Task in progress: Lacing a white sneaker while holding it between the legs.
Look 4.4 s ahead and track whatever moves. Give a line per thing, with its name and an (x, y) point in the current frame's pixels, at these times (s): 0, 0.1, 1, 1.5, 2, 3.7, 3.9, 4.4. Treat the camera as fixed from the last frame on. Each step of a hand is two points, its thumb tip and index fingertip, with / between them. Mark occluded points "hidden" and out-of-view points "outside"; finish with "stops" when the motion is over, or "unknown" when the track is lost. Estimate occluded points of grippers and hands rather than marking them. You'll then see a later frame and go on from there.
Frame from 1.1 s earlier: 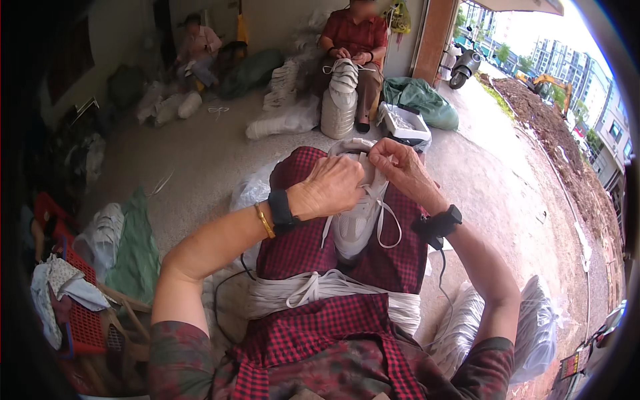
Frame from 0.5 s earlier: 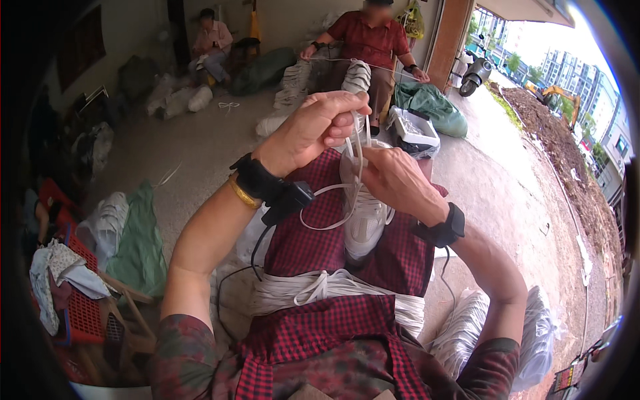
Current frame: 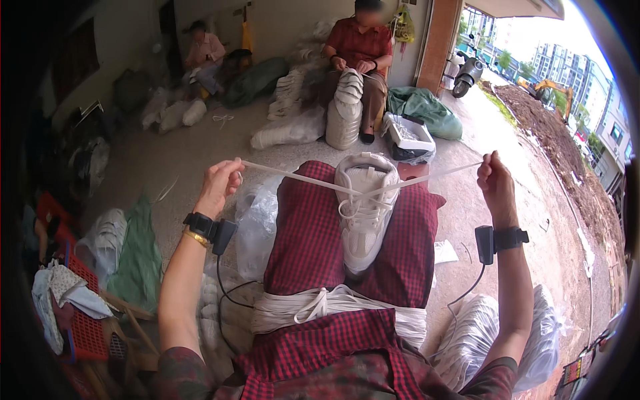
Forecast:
left hand: (240, 160)/(242, 169) (246, 172)/(241, 169) (334, 215)/(327, 202) (338, 199)/(333, 186) (301, 186)/(302, 170) (333, 195)/(336, 185) stops
right hand: (495, 151)/(484, 159) (459, 176)/(455, 182) (388, 201)/(394, 211) (422, 168)/(417, 156) (395, 188)/(389, 173) (389, 183)/(380, 176) (391, 186)/(382, 176) (398, 194)/(390, 178)

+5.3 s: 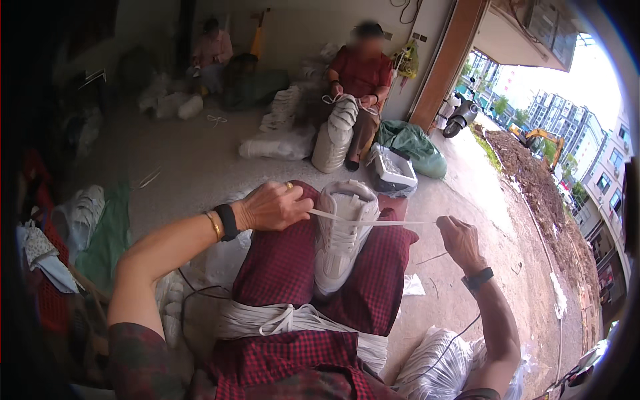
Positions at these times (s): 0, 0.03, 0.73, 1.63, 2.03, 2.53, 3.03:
left hand: (305, 213)/(299, 206) (299, 211)/(293, 204) (114, 117)/(117, 109) (312, 205)/(316, 200) (315, 215)/(321, 209) (322, 212)/(323, 207) (322, 213)/(327, 209)
right hand: (440, 227)/(441, 224) (447, 226)/(449, 224) (543, 242)/(543, 232) (368, 218)/(370, 216) (374, 222)/(379, 221) (363, 225)/(367, 219) (366, 218)/(367, 203)

